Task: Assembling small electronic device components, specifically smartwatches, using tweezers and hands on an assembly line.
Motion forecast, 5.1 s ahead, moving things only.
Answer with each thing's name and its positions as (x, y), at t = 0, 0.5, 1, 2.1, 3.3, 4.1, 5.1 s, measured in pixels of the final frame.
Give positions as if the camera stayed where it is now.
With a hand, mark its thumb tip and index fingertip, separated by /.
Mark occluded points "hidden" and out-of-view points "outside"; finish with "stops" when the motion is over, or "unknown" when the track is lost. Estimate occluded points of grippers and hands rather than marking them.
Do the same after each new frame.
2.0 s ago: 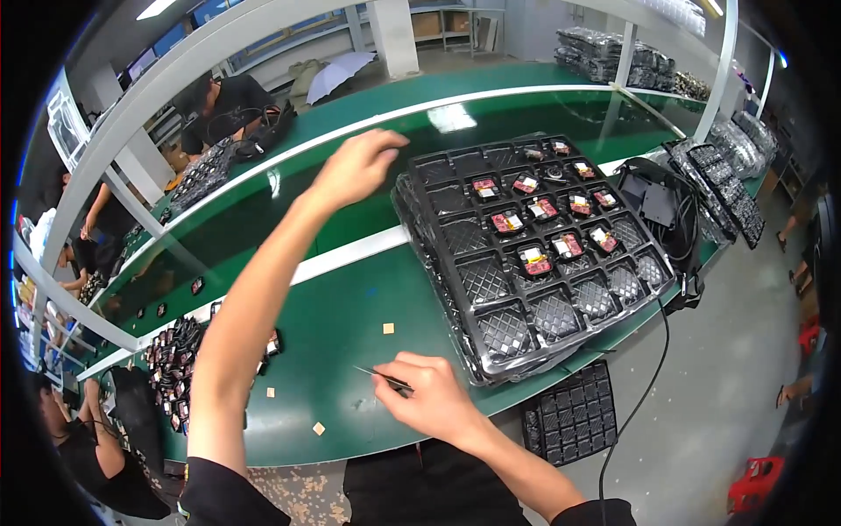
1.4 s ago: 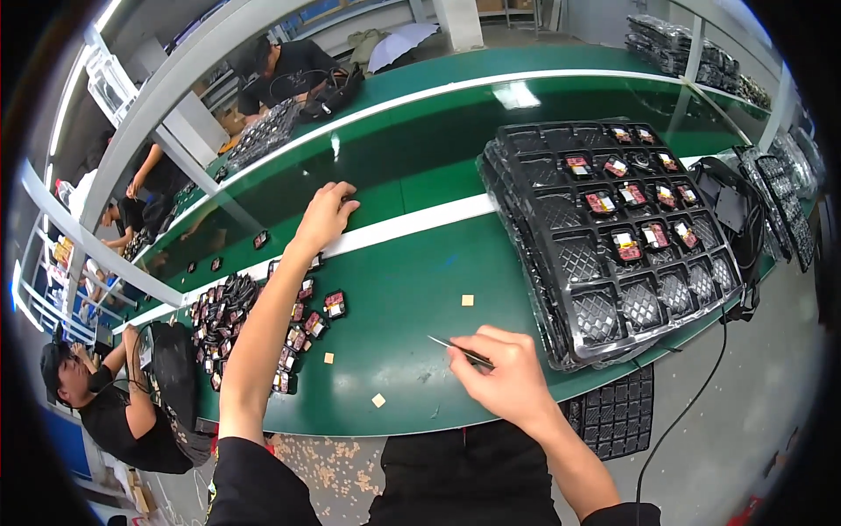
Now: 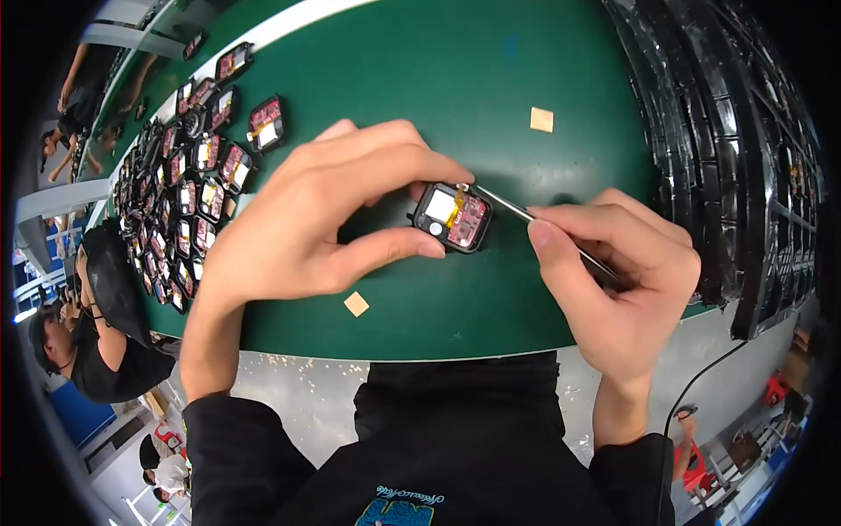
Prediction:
metal tweezers: (545, 230) (532, 227) (533, 230) (532, 240) (540, 217) (525, 225) (549, 209)
open smartwatch case: hidden hidden hidden hidden outside outside (444, 180)
left hand: (423, 254)/(453, 175) (422, 260)/(452, 174) (423, 249)/(451, 171) (417, 258)/(440, 191) unknown
right hand: (545, 234)/(539, 215) (528, 229)/(527, 212) (529, 221)/(520, 197) (527, 238)/(518, 219) (525, 216)/(521, 194) (513, 221)/(510, 199) (540, 208)/(545, 189)

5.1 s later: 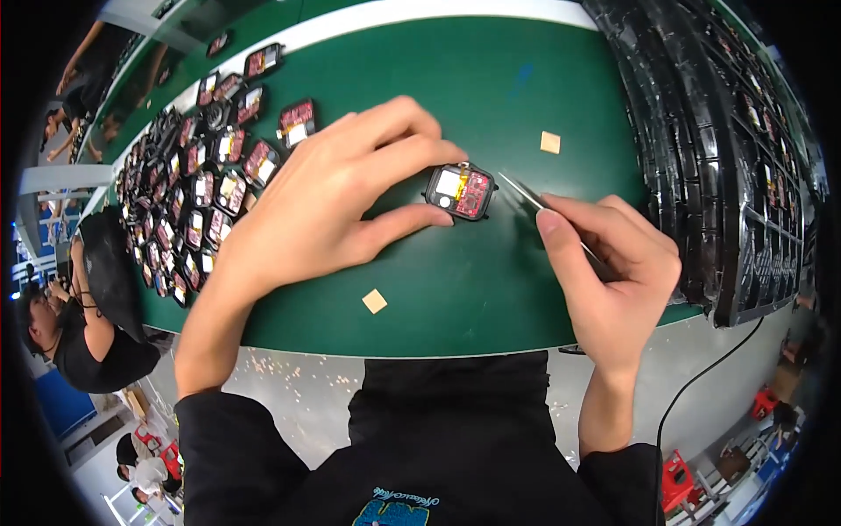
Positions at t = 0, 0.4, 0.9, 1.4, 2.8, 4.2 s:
metal tweezers: (552, 220) (534, 243) (536, 242) (531, 240) (548, 234) (537, 234)
open smartwatch case: (460, 191) (461, 224) (459, 218) (459, 221) (454, 226) hidden
left hand: (420, 218)/(453, 159) (431, 257)/(460, 190) (435, 265)/(459, 183) (427, 261)/(453, 183) (415, 258)/(459, 195) outside
right hand: (544, 219)/(550, 202) (534, 241)/(529, 225) (534, 240)/(527, 221) (529, 239)/(522, 219) (541, 231)/(539, 215) (523, 233)/(524, 211)

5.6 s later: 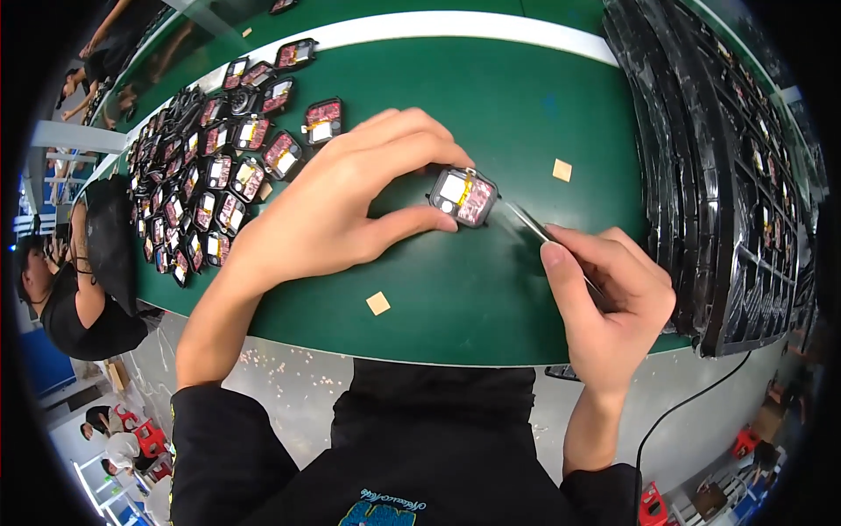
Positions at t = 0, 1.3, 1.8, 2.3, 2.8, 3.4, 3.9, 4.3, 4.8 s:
metal tweezers: (552, 247) (531, 264) (530, 266) (530, 269) (540, 263) (545, 250) (535, 248) (535, 251) (556, 240)
open smartwatch case: (464, 196) (460, 243) (457, 245) (458, 246) (451, 238) (672, 70) (688, 23) stops
open smartwatch case: hidden hidden hidden hidden hidden hidden hidden outside (493, 65)
left hand: (438, 229)/(461, 166) (427, 285)/(464, 210) (423, 284)/(455, 215) (427, 285)/(452, 219) (417, 271)/(458, 206) (669, 107)/(675, 45) outside (360, 10)/outside (477, 78)/(519, 55)
right hand: (546, 249)/(555, 230) (529, 266)/(524, 245) (524, 264)/(520, 247) (523, 268)/(518, 251) (534, 261)/(533, 248) (539, 248)/(535, 235) (526, 241)/(526, 223) (526, 251)/(528, 231) (549, 241)/(555, 227)

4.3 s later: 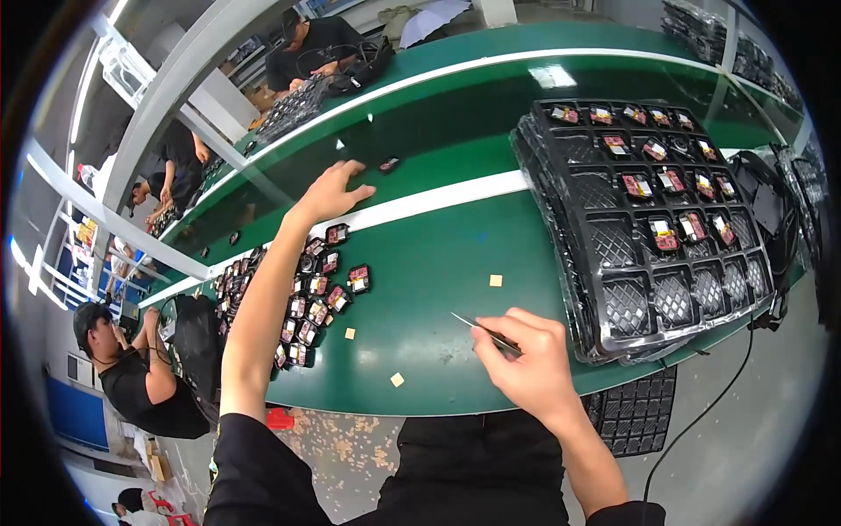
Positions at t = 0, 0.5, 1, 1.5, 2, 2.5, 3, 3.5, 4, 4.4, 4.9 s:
metal tweezers: (486, 333) (504, 324) (514, 317) (494, 315) (503, 316) (513, 317) (491, 317) (510, 320) (499, 325) (491, 337) (492, 343)
open smartwatch case: (389, 164) (454, 220) (444, 282) (436, 294) (436, 294) (451, 288) (453, 299) (454, 311) (435, 309) (454, 338) (456, 343)
left hand: (371, 190)/(363, 171) (445, 233)/(465, 209) (447, 314)/(440, 272) (269, 496)/(416, 398) (510, 479)/(486, 507) (458, 339)/(456, 290) (453, 334)/(453, 295) (451, 326)/(454, 293) (426, 340)/(431, 285) (435, 363)/(445, 319) (436, 369)/(448, 323)
right hand: (479, 333)/(480, 322) (500, 326)/(502, 315) (509, 317)/(512, 312) (504, 326)/(504, 316) (504, 327)/(504, 315) (519, 324)/(522, 320) (499, 322)/(505, 321) (510, 327)/(522, 326) (496, 323)/(500, 313) (490, 338)/(490, 327) (491, 343)/(486, 331)

